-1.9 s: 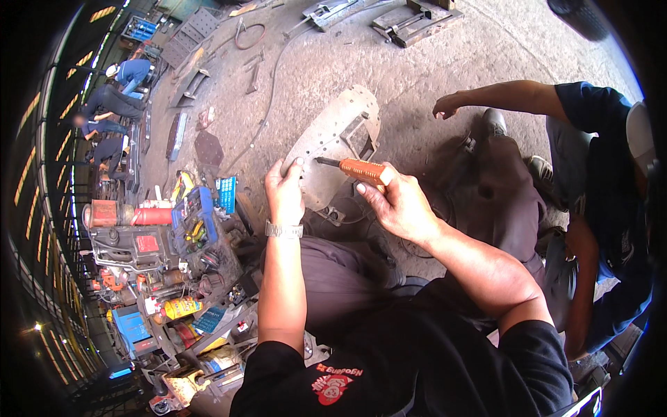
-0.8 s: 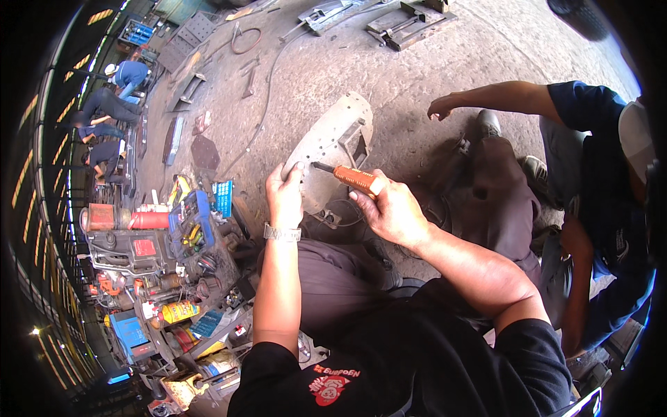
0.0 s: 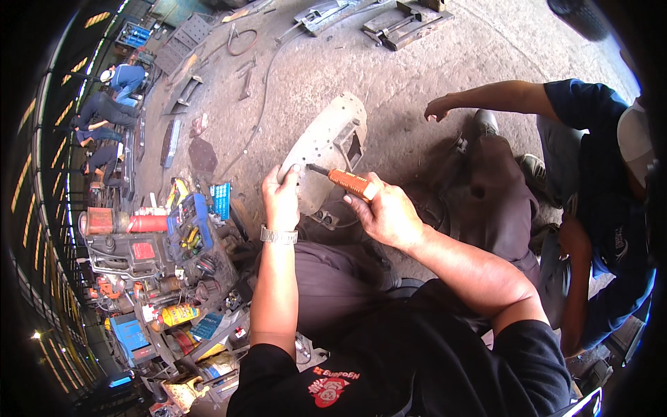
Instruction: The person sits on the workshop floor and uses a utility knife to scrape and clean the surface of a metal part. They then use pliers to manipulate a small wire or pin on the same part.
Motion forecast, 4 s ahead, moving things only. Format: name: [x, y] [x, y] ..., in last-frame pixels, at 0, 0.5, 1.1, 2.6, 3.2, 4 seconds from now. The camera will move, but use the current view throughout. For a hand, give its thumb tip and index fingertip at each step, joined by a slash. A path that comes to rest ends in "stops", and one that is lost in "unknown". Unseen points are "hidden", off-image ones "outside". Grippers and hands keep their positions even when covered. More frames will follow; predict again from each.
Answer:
worn grey welding face shield: [325, 150] [324, 149] [325, 151] [347, 149] [364, 164] [375, 164]
orange pistol-grip soldering tool: [349, 182] [348, 183] [348, 184] [378, 171] [371, 140] [375, 141]
left hand: [295, 165]/[296, 165] [294, 166]/[294, 166] [293, 167]/[295, 166] [301, 208]/[295, 206] [332, 252]/[336, 241] [360, 251]/[359, 232]
right hand: [348, 199]/[360, 189] [347, 201]/[358, 189] [350, 202]/[351, 187] [369, 151]/[360, 157] [383, 132]/[353, 123] [362, 157]/[355, 140]

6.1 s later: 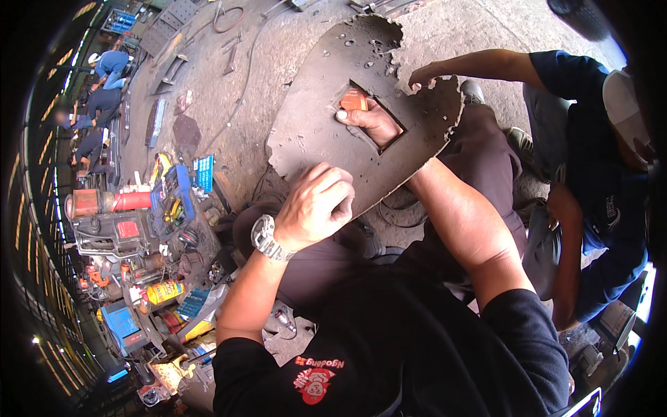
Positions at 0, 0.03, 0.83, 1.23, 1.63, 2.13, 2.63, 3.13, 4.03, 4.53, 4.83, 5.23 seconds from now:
worn grey welding face shield: [356, 120] [358, 120] [346, 111] [298, 132] [310, 132] [311, 140] [318, 146] [324, 148] [323, 146] [326, 149] [326, 151] [326, 156]
orange pistol-grip soldering tool: [354, 102] [355, 102] [379, 107] [383, 114] [368, 102] [363, 104] [367, 105] [370, 108] [374, 106] [373, 108] [371, 110] [366, 114]
left hand: [345, 201]/[346, 195] [343, 201]/[343, 194] [328, 176]/[328, 172] [291, 165]/[290, 152] [296, 172]/[294, 159] [267, 139]/[267, 120] [281, 137]/[279, 124] [289, 139]/[288, 126] [316, 143]/[295, 121] [312, 150]/[305, 133] [316, 153]/[312, 139] [312, 154]/[318, 136]
right hand: [339, 117]/[336, 106] [338, 117]/[335, 106] [351, 117]/[351, 121] [365, 121]/[368, 127] [358, 109]/[356, 111] [353, 114]/[351, 112] [356, 113]/[362, 115] [360, 117]/[373, 124] [364, 111]/[376, 111] [366, 113]/[374, 120] [364, 116]/[373, 123] [358, 119]/[367, 129]

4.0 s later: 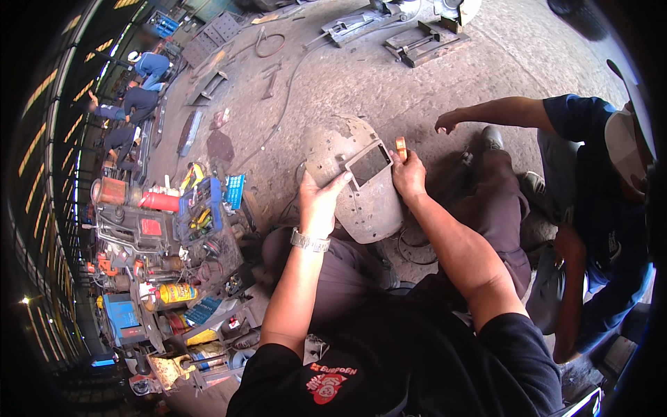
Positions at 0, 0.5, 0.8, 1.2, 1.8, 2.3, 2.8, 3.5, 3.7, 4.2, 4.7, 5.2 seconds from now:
worn grey welding face shield: [353, 179] [356, 182] [355, 184] [355, 190] [350, 189] [336, 191] [330, 180] [332, 184] [333, 186] [330, 177] [326, 175] [326, 173]
orange pistol-grip soldering tool: [401, 147] [400, 149] [398, 151] [393, 154] [390, 157] [403, 140] [397, 148] [381, 161] [383, 161] [377, 162] [374, 166] [373, 170]
left hand: [349, 175]/[333, 154] [345, 182]/[340, 166] [348, 185]/[346, 172] [345, 186]/[351, 170] [345, 187]/[355, 173] [336, 183]/[339, 170] [328, 172]/[327, 161] [332, 173]/[328, 164] [332, 173]/[329, 165] [336, 174]/[329, 164] stops
right hand: [392, 151]/[403, 152] [393, 153]/[401, 160] [392, 155]/[399, 163] [386, 158]/[393, 168] [385, 165]/[392, 168] [391, 155]/[393, 150] [384, 166]/[384, 152] [372, 174]/[371, 161] [372, 175]/[371, 162] [373, 176]/[375, 164] [372, 179]/[373, 170] [370, 183]/[371, 172]

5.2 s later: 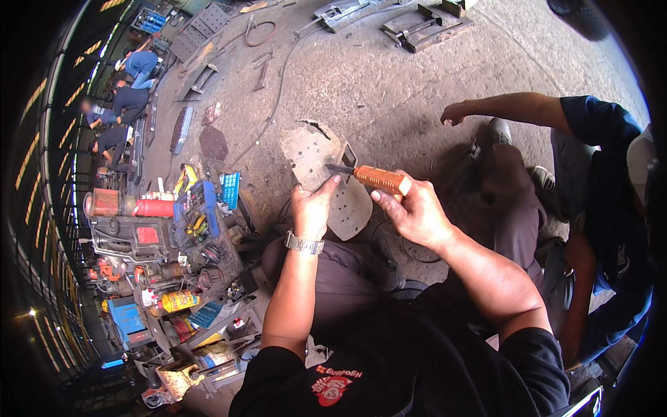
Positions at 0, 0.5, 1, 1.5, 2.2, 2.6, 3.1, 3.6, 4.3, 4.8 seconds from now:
worn grey welding face shield: [326, 179] [326, 177] [326, 177] [322, 171] [322, 173] [324, 170] [324, 176] [322, 171] [316, 169] [315, 169]
orange pistol-grip soldering tool: [379, 180] [378, 184] [377, 188] [375, 198] [374, 202] [376, 200] [380, 196] [377, 198] [378, 192] [375, 192]
right hand: [377, 196]/[377, 182] [375, 201]/[378, 189] [376, 203]/[381, 192] [372, 216]/[379, 194] [371, 218]/[376, 197] [375, 218]/[379, 194] [376, 212]/[378, 190] [377, 215]/[381, 191] [375, 211]/[381, 188] [375, 209]/[380, 187]

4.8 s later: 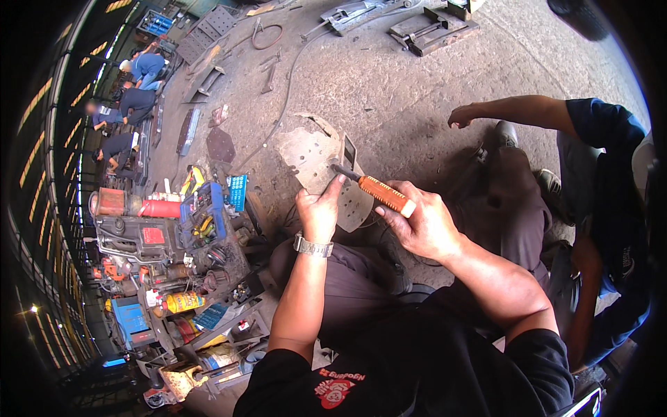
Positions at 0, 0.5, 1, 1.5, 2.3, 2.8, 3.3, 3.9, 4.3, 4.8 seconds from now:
right hand: [384, 210]/[389, 189] [382, 211]/[388, 186] [381, 211]/[389, 190] [379, 212]/[386, 194] [378, 208]/[377, 190] [376, 207]/[373, 188] [376, 208]/[375, 192] stops

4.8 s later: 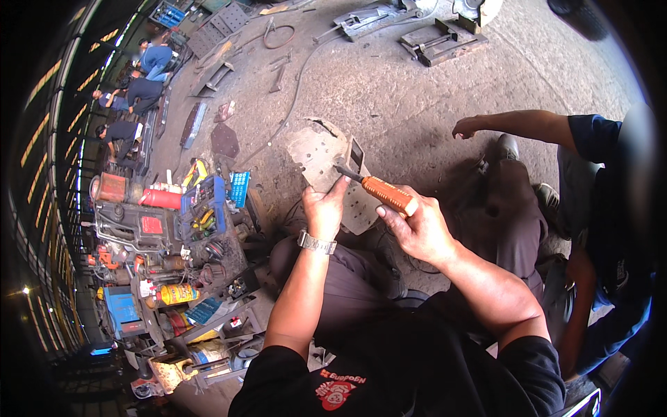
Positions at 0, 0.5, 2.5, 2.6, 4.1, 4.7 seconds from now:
worn grey welding face shield: [333, 174] [334, 178] [281, 183] [281, 183] [301, 168] [306, 178]
orange pistol-grip soldering tool: [388, 194] [383, 195] [404, 188] stops
left hand: [346, 177]/[339, 166] [347, 180]/[339, 167] [253, 163]/[255, 158] [253, 163]/[254, 158] [287, 160]/[287, 154] [291, 161]/[292, 155]
right hand: [380, 211]/[382, 192] [376, 213]/[379, 194] [416, 194]/[414, 184] [416, 192]/[414, 184] [397, 236]/[399, 233] [396, 237]/[398, 237]

